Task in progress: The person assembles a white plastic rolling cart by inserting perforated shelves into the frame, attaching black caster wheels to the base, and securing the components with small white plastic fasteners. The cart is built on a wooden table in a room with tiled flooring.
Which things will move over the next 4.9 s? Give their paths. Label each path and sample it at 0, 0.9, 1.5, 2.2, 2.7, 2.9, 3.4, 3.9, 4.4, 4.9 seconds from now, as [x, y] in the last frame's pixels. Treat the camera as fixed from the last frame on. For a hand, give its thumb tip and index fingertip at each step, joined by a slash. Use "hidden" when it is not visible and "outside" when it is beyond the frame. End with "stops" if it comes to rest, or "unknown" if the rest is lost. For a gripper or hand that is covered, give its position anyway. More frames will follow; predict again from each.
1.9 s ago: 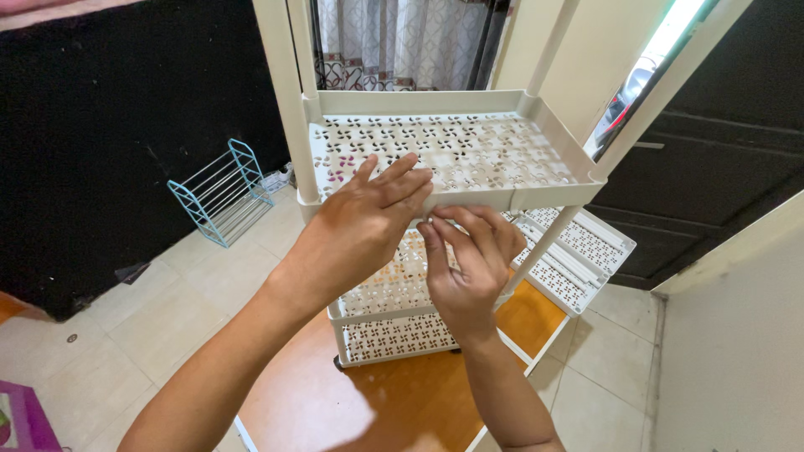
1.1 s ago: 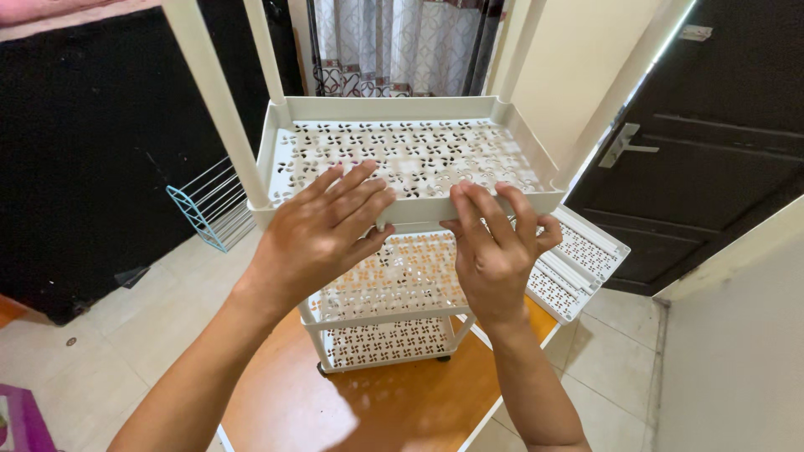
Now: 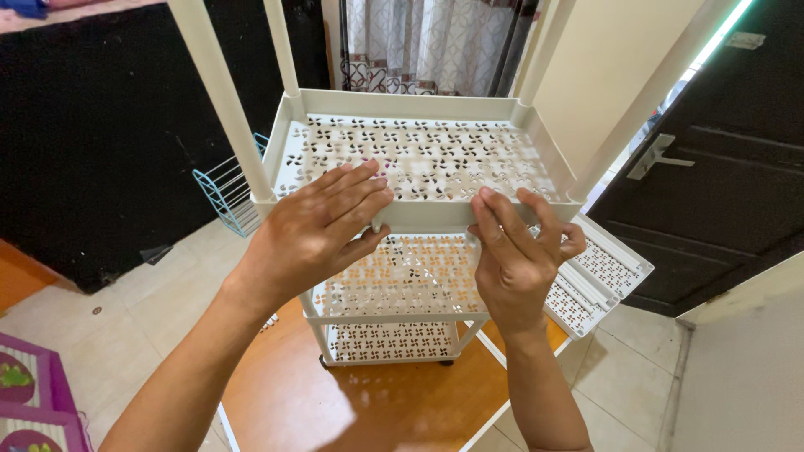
small white plastic hook: [376, 221] hidden hidden hidden hidden [393, 199] stops
small white plastic hook: hidden hidden [257, 343] [229, 352] [275, 382] [319, 374] [397, 346] [435, 311] [436, 310] [437, 317]
left hand: [384, 231]/[384, 196] [218, 333]/[217, 313] [251, 352]/[250, 335] [223, 356]/[224, 342] [269, 388]/[264, 365] [311, 379]/[309, 359] [380, 351]/[390, 334] [428, 314]/[428, 300] [432, 315]/[431, 307] [429, 321]/[436, 309]
right hand: [475, 220]/[475, 198] [238, 362]/[228, 342] [251, 347]/[255, 336] [237, 360]/[237, 352] [287, 394]/[284, 384] [330, 389]/[329, 378] [407, 363]/[406, 351] [443, 330]/[442, 318] [443, 328]/[444, 319] [436, 339]/[438, 328]

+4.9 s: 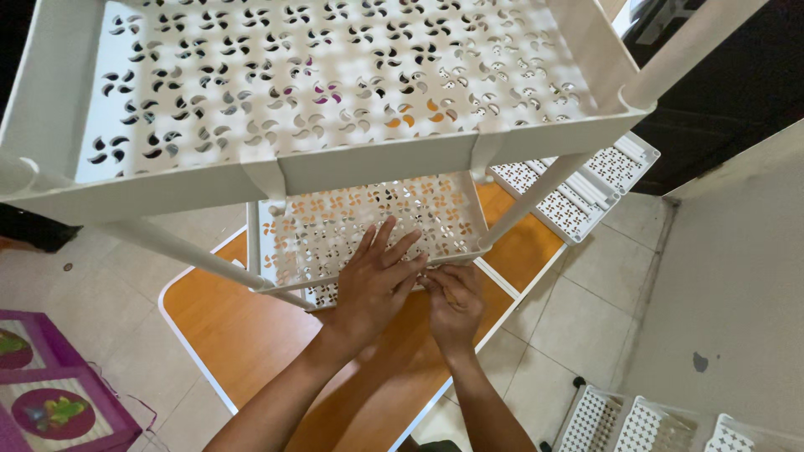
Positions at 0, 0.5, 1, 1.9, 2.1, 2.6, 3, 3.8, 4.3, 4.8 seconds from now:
small white plastic hook: [221, 282] [221, 282] [221, 282] [221, 282] [206, 300] [190, 334] [279, 339] [354, 286] [364, 286] [352, 285]
left hand: [416, 271]/[423, 257] [383, 302]/[390, 281] [236, 334]/[234, 316] [219, 307]/[222, 290] [205, 304]/[208, 291] [190, 339]/[180, 323] [254, 351]/[258, 333] [344, 289]/[341, 275] [344, 298]/[352, 280] [345, 289]/[337, 279]
right hand: [428, 282]/[428, 272] [403, 304]/[407, 295] [260, 340]/[254, 326] [217, 305]/[221, 299] [213, 313]/[213, 307] [202, 348]/[195, 340] [297, 344]/[286, 338] [374, 297]/[364, 287] [373, 294]/[371, 287] [371, 297]/[362, 286]

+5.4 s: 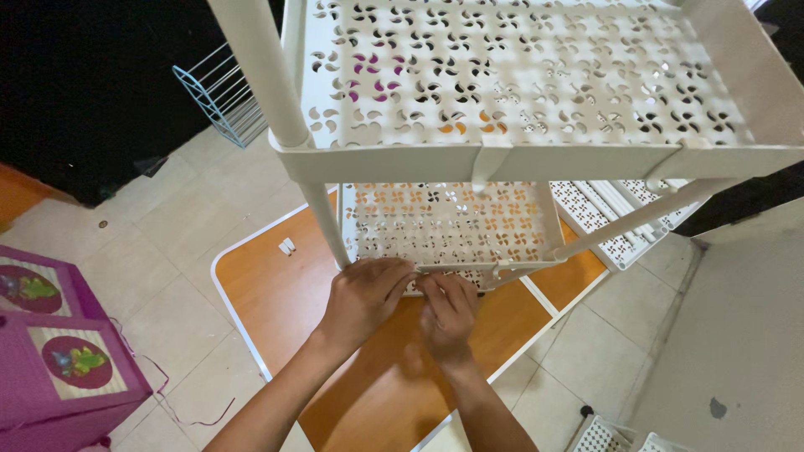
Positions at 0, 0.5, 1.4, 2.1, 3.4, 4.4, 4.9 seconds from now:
small white plastic hook: [417, 271] [413, 271] [413, 275] hidden hidden hidden [402, 410]
small white plastic hook: [285, 249] [285, 249] [285, 249] [285, 249] [276, 277] [328, 415] outside
left hand: [408, 277]/[406, 268] [401, 277]/[401, 262] [400, 288]/[405, 270] [347, 325]/[353, 301] [269, 283]/[267, 268] [314, 444]/[298, 437] outside
right hand: [433, 297]/[422, 278] [429, 303]/[421, 277] [415, 295]/[413, 289] [361, 325]/[356, 314] [287, 288]/[294, 285] [355, 408]/[349, 409] outside

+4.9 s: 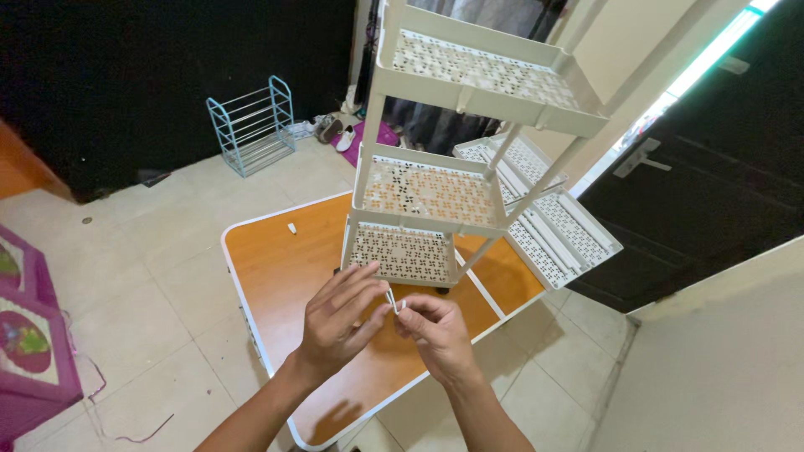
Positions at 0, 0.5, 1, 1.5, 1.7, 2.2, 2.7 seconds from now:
small white plastic hook: [392, 300] [484, 242] [572, 109] outside outside outside outside
left hand: [386, 305]/[382, 287] [477, 245]/[478, 224] [578, 101]/[587, 72] outside outside outside outside
right hand: [405, 314]/[398, 307] [495, 262]/[490, 251] [580, 131]/[581, 118] outside outside outside outside

